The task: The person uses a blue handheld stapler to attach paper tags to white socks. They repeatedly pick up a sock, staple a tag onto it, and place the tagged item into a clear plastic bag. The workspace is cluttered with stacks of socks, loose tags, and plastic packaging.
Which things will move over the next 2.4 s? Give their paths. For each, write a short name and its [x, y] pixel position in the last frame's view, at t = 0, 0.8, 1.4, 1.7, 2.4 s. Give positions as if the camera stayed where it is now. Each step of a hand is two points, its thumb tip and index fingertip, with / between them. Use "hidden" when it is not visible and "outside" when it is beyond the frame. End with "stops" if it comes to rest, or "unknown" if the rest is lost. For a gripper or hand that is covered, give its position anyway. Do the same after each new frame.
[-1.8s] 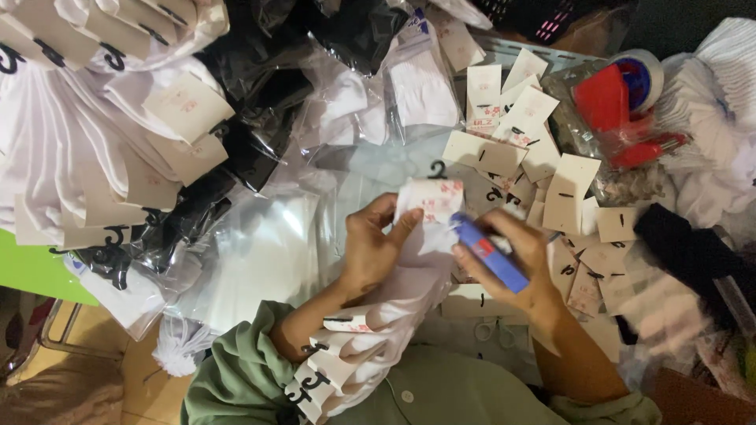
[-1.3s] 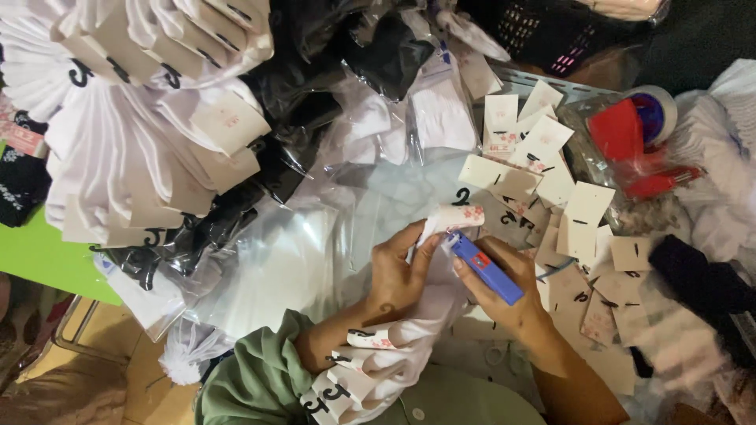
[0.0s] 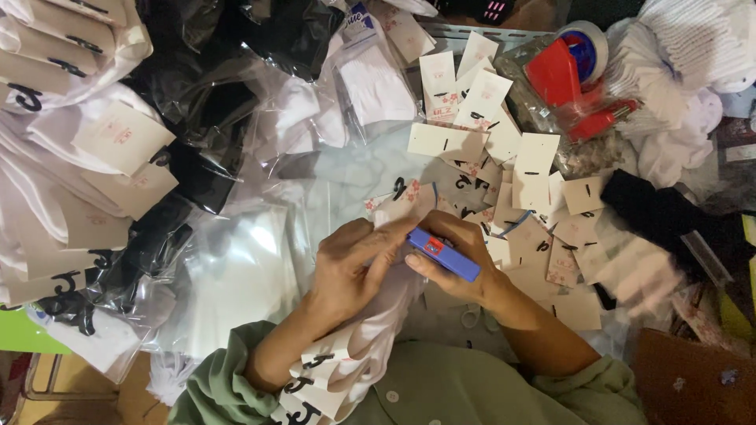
blue tagging gun: [442, 254] [443, 244] [420, 223] [396, 219] [416, 240]
floral paper tag with black hook: [399, 204] [389, 203] [426, 235] [442, 248] [442, 271]
left hand: [400, 242]/[414, 232] [379, 231]/[399, 221] [432, 272]/[421, 237] [418, 245]/[394, 264] [424, 266]/[410, 268]
right hand: [405, 250]/[414, 246] [422, 240]/[424, 260] [416, 234]/[429, 195] [439, 210]/[446, 177] [456, 201]/[445, 207]

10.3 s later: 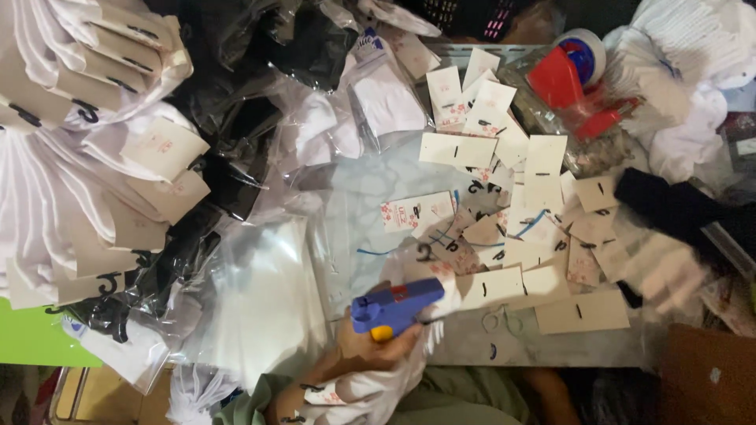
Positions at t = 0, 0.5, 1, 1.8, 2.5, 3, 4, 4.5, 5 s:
blue tagging gun: [396, 307] [405, 309] [446, 333] [475, 311] [434, 322] [400, 340] [425, 320] [428, 317] [436, 318]
bunch of white socks with hook tags: [366, 387] [357, 409] [357, 415] [378, 383] [359, 375] [348, 340] [358, 345] [357, 348] [359, 355]
floral paper tag with black hook: [428, 272] [422, 270] [438, 273] [409, 257] [406, 270] [399, 287] [422, 253] [427, 247] [424, 245]
clear strip of plastic fasteners: [726, 248] [726, 248] [726, 248] [726, 248] [726, 248] [726, 248] [552, 205] [498, 221] [448, 255]
left hand: [414, 331]/[407, 294] [418, 321]/[413, 297] [433, 343]/[430, 311] [399, 275]/[389, 261] [388, 289]/[392, 278] [389, 289]/[396, 278] [407, 261]/[414, 257] [411, 259]/[417, 260] [414, 261]/[421, 262]
right hand: outside/[498, 410] [471, 347]/[468, 341] [430, 347]/[455, 318] [447, 307]/[449, 299] [409, 316]/[413, 281] [509, 267]/[499, 252] [570, 198]/[581, 196] [493, 239]/[494, 218] [440, 259]/[441, 252]

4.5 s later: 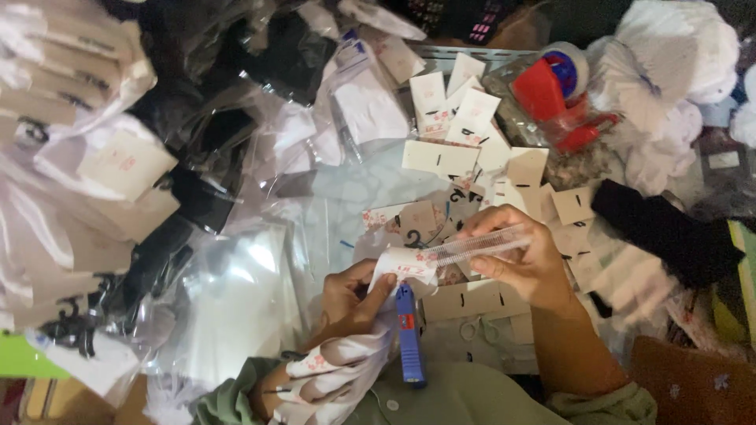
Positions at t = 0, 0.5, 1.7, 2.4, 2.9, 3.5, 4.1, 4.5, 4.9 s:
blue tagging gun: [408, 334] [417, 335] [439, 282] [441, 267] [497, 221] [474, 174] [461, 255] [471, 237] [447, 262]
bunch of white socks with hook tags: [337, 366] [338, 374] [352, 376] [355, 368] [333, 367] [329, 350] [351, 363] stops
floral paper tag with black hook: [409, 263] [406, 261] [392, 254] [395, 243] [391, 350] [390, 346] [410, 353] [407, 352] [407, 346]
floral paper tag with black hook: [398, 220] [398, 220] [398, 220] [398, 220] [398, 220] [430, 183] [394, 218] [406, 246] [379, 213]
clear strip of plastic fasteners: [478, 246] [429, 281] hidden hidden hidden hidden [414, 247] [435, 224] [386, 248]
left hand: [392, 275]/[398, 276] [396, 277]/[402, 279] [382, 280]/[386, 280] [403, 276]/[386, 261] [350, 235]/[347, 259] [358, 235]/[341, 211] [384, 254]/[378, 237] [400, 254]/[399, 231] [364, 232]/[361, 231]
right hand: [474, 261]/[476, 240] [421, 283]/[421, 277] [406, 279]/[416, 296] [411, 270]/[428, 299] [464, 224]/[476, 220] [470, 172]/[459, 164] [415, 263]/[410, 227] [421, 249]/[442, 213] [414, 262]/[427, 254]

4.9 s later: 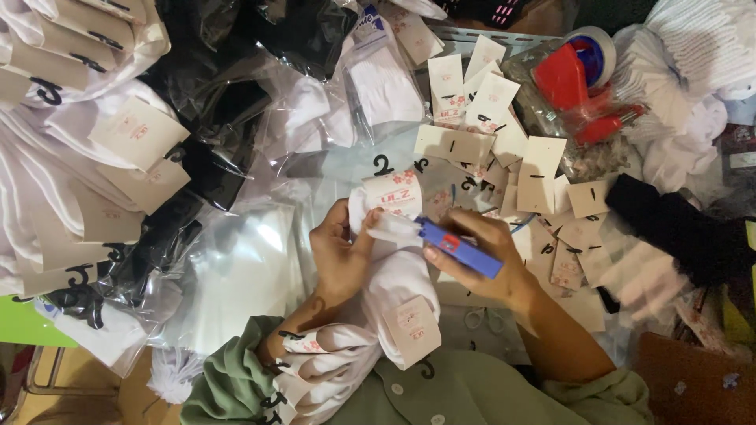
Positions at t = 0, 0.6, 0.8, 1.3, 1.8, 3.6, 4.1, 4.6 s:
blue tagging gun: [458, 248] [445, 251] [439, 244] [450, 244] [490, 232] [440, 237] stops
bunch of white socks with hook tags: [354, 342] [360, 332] [366, 335] [367, 336] [353, 318] hidden [31, 90] [31, 90]
floral paper tag with black hook: [391, 195] [386, 192] [407, 201] [392, 199] [343, 199] hidden hidden hidden
clear strip of plastic fasteners: [397, 230] [398, 225] [395, 213] [434, 215] [469, 217] hidden hidden hidden
stack of clear plastic bags: [236, 277] [236, 277] [236, 277] [236, 277] [236, 277] [236, 277] [236, 277] [262, 301]
left hand: [375, 214]/[372, 213] [377, 209]/[373, 196] [393, 227]/[392, 212] [406, 242]/[416, 222] [366, 229]/[355, 188] [269, 259]/[287, 259] [234, 283]/[199, 277] [276, 285]/[245, 285]
right hand: [426, 246]/[439, 238] [419, 247]/[430, 244] [413, 238]/[424, 242] [427, 235]/[428, 242] [462, 229]/[470, 249] unknown

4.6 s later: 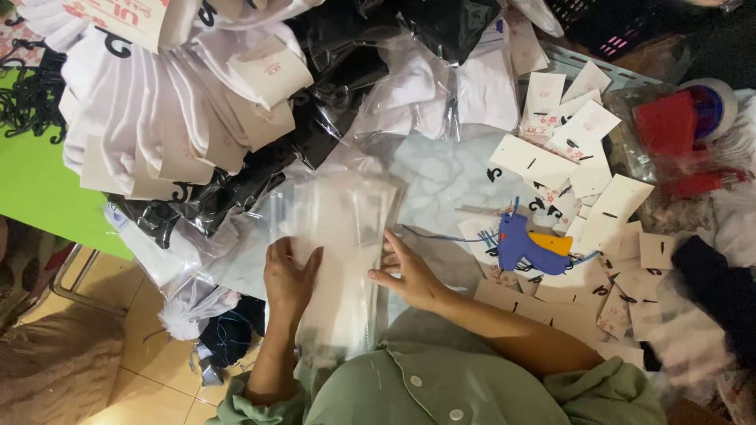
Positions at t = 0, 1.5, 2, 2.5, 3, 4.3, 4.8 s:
stack of clear plastic bags: [331, 262] [148, 314] [55, 274] [58, 224] [51, 201] hidden hidden
left hand: [321, 252]/[291, 245] [178, 309]/[160, 311] [47, 275]/[39, 266] [21, 229]/[40, 234] [74, 241]/[50, 219] unknown
right hand: [373, 276]/[389, 232] [396, 260]/[387, 233] [387, 264]/[383, 243] [386, 266]/[383, 245] [388, 267]/[383, 250] outside outside

